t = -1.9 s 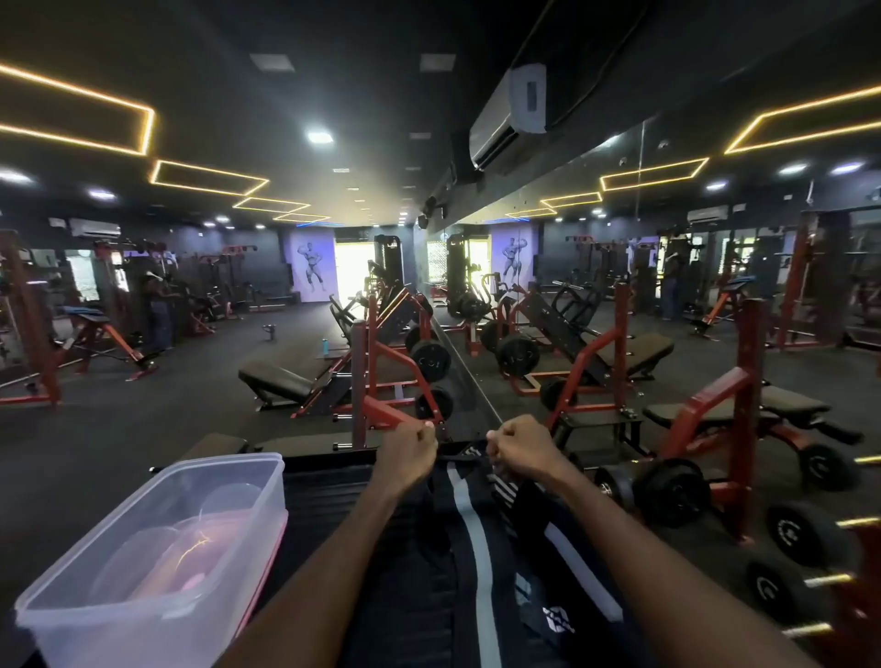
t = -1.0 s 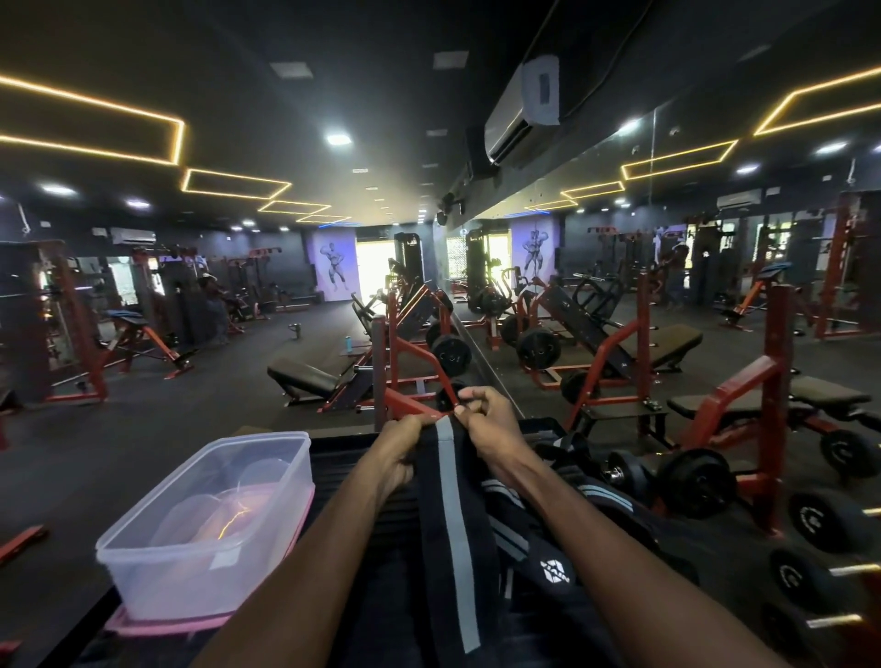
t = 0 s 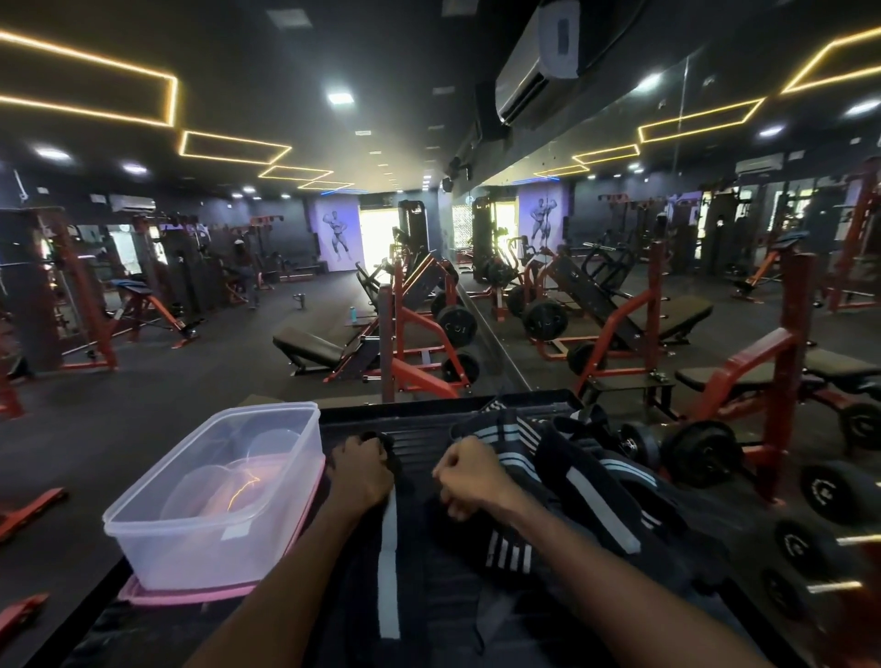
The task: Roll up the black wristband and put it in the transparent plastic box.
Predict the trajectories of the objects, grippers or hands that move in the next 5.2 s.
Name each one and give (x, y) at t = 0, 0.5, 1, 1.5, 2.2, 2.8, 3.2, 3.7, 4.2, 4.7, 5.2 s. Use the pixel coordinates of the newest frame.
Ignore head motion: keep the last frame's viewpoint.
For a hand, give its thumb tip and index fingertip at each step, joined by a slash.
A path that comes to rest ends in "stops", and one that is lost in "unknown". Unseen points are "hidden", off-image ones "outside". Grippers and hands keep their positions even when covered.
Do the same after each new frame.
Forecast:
black wrist wrap with one grey stripe: (388, 551) (349, 599) stops
black wrist wrap with one grey stripe: (599, 507) (615, 502) (581, 470) (433, 484) (376, 607) (382, 569) (344, 569) (361, 604) (386, 614) (396, 608) (387, 601)
left hand: (383, 464)/(388, 461) (469, 429)/(475, 435) (457, 450)/(461, 455) (439, 555)/(417, 500) (379, 471)/(382, 492) (375, 478)/(396, 476) (371, 489)/(395, 485) (386, 525)/(401, 532) (403, 486)/(411, 488) (391, 469)/(392, 480) (389, 477)/(387, 470)
right hand: (454, 470)/(445, 482) (553, 447)/(565, 440) (562, 386)/(548, 376) (423, 396)/(405, 363) (367, 519)/(351, 522) (410, 477)/(422, 456) (422, 414)/(432, 424) (395, 449)/(397, 452) (409, 464)/(404, 465) (406, 479)/(402, 475) (401, 479)/(398, 473)

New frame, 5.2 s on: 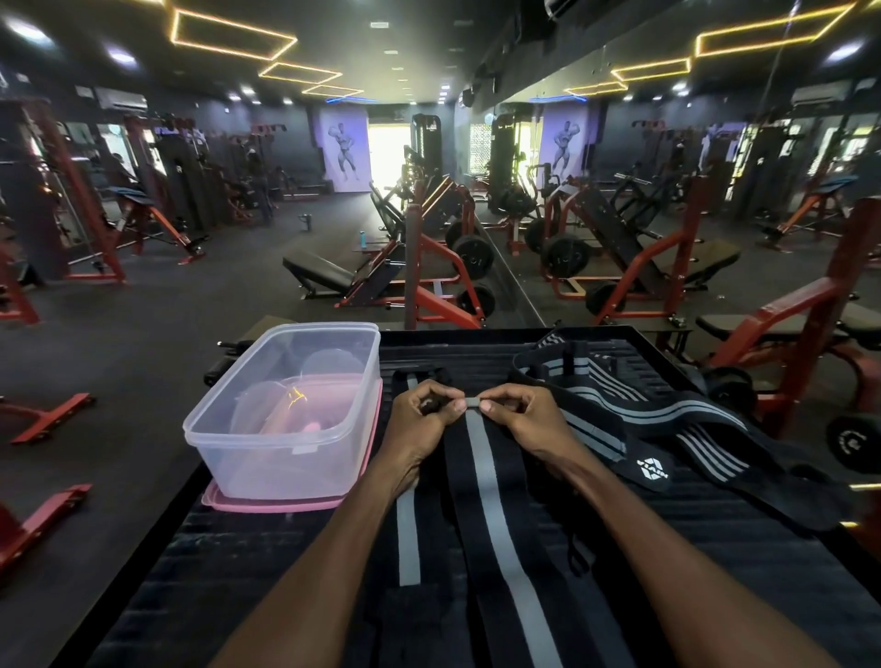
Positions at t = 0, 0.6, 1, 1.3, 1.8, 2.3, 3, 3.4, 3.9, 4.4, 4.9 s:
black wrist wrap with one grey stripe: (496, 526) (497, 526) (494, 523) (494, 519) (486, 515) (493, 512) (489, 511) (488, 505) (481, 499) (480, 490) (480, 479)

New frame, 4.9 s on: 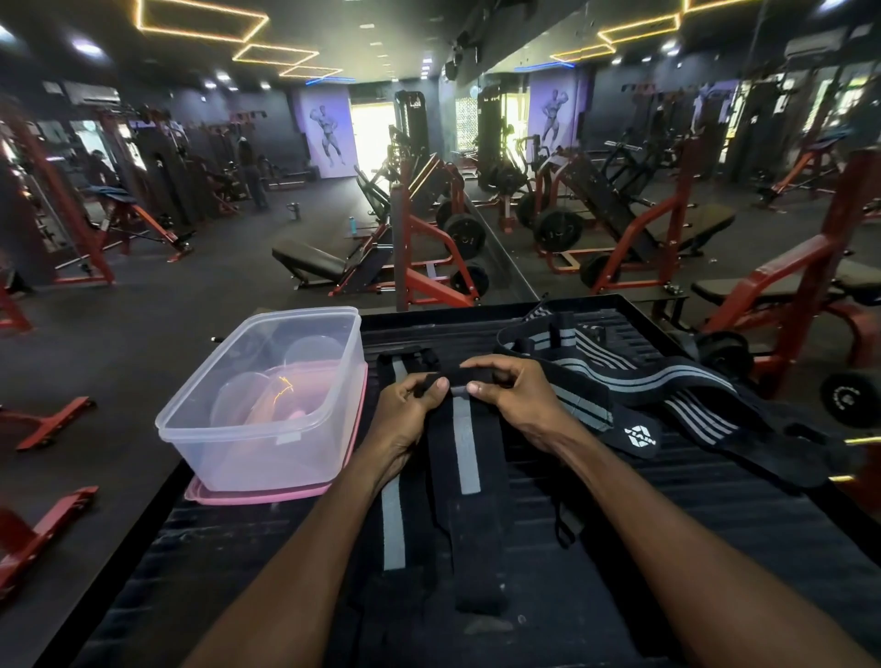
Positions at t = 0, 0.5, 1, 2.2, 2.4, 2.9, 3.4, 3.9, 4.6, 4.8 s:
black wrist wrap with one grey stripe: (467, 457) (466, 447) (466, 436) (459, 400) (459, 390) (459, 392) (461, 385) stops
left hand: (448, 385)/(447, 379) (443, 383)/(447, 366) (453, 383)/(450, 370) (452, 396)/(450, 368) (455, 385)/(453, 370) (451, 377)/(454, 375) (453, 376)/(459, 380) (457, 386)/(454, 376) (456, 401)/(457, 378) (454, 395)/(456, 379)
right hand: (468, 388)/(462, 366) (471, 380)/(462, 368) (472, 389)/(461, 370) (465, 379)/(463, 375) (469, 391)/(464, 375) (463, 395)/(460, 374) (466, 395)/(463, 371) (467, 398)/(463, 371) (450, 407)/(454, 395) (448, 399)/(458, 394)

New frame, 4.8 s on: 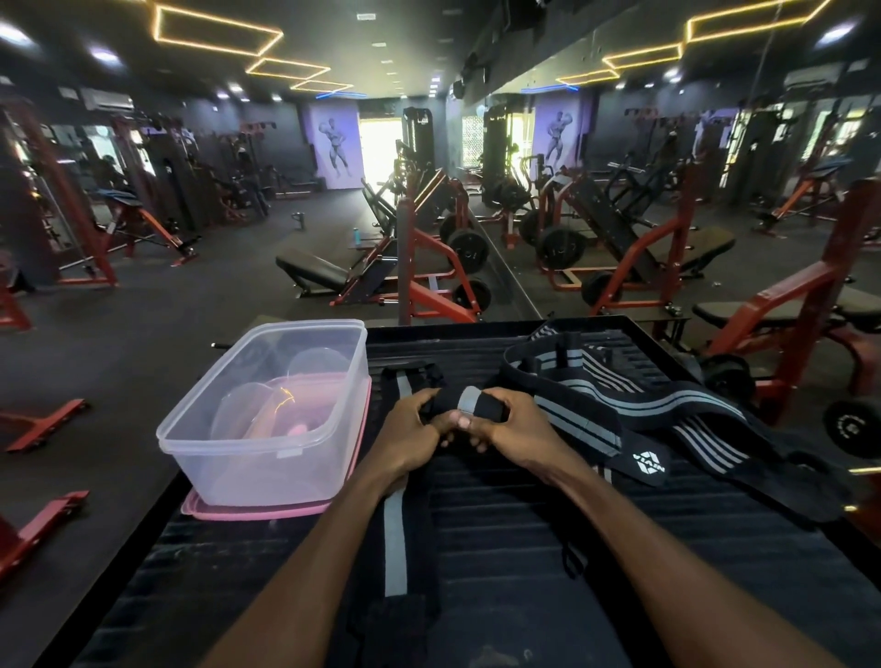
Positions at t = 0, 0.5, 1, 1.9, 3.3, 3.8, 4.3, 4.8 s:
black wrist wrap with one grey stripe: (395, 530) (395, 530) (413, 496) (433, 490) (444, 507) stops
black wrist wrap with one grey stripe: (468, 402) (479, 416) (470, 422) hidden hidden hidden hidden hidden
left hand: (459, 414)/(462, 398) (436, 429)/(399, 388) (418, 391)/(407, 347) (431, 399)/(434, 357) (469, 377)/(474, 377) (460, 369)/(462, 374) (456, 374)/(457, 368) (457, 371)/(463, 372)
right hand: (454, 417)/(464, 412) (464, 426)/(484, 412) (457, 433)/(479, 416) (506, 348)/(484, 364) (480, 371)/(478, 376) (477, 371)/(474, 374) stops

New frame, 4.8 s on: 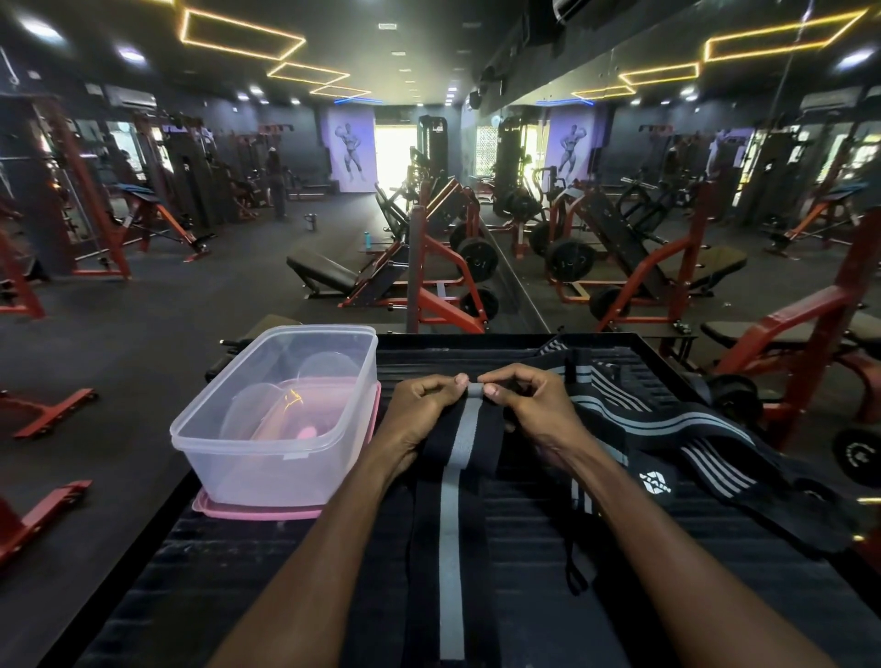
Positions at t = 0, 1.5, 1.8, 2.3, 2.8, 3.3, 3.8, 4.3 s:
black wrist wrap with one grey stripe: (450, 521) (451, 514) (455, 510) (464, 505) (474, 503) (475, 494) (458, 498) (447, 498)
left hand: (468, 383)/(474, 384) (462, 377)/(470, 374) (460, 388)/(469, 373) (457, 387)/(466, 373) (467, 375)/(470, 374) (468, 383)/(472, 374) (447, 376)/(460, 378) (448, 378)/(460, 374)
right hand: (483, 387)/(480, 383) (480, 388)/(474, 375) (478, 385)/(474, 382) (491, 372)/(482, 373) (490, 381)/(485, 367) (489, 382)/(484, 369) (492, 374)/(472, 367) (481, 379)/(467, 370)

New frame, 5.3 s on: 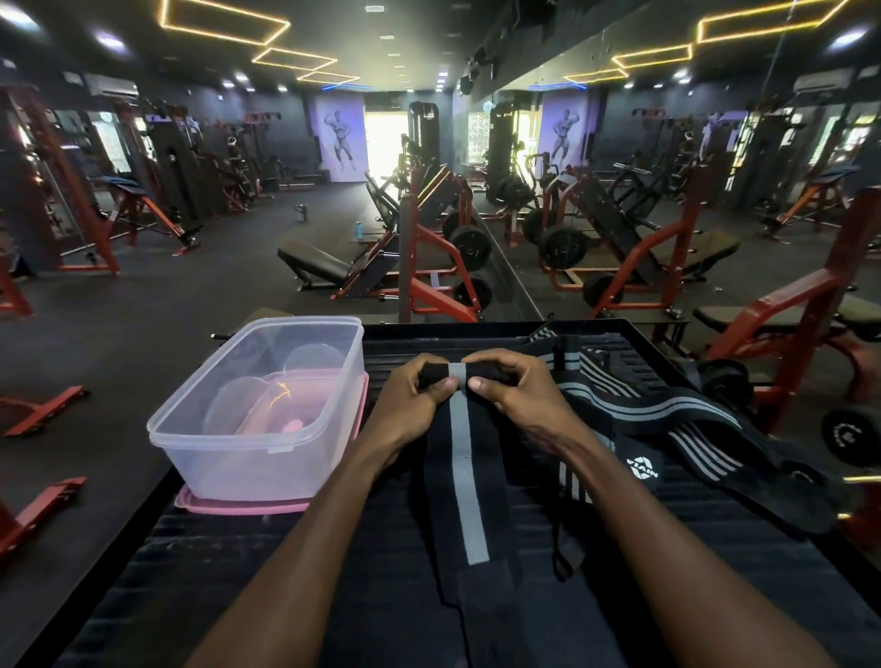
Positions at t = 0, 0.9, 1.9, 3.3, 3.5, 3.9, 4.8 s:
black wrist wrap with one grey stripe: (464, 475) (473, 459) (461, 441) (452, 380) (456, 381) stops
left hand: (456, 376)/(457, 371) (451, 379)/(458, 368) (446, 385)/(457, 369) (437, 375)/(449, 357) (447, 364)/(453, 362) (461, 379)/(454, 363) (446, 382)/(438, 342)
right hand: (471, 383)/(466, 361) (476, 362)/(468, 364) (465, 378)/(465, 374) (467, 376)/(464, 362) (471, 382)/(469, 355) (473, 384)/(472, 359) (460, 392)/(465, 366)

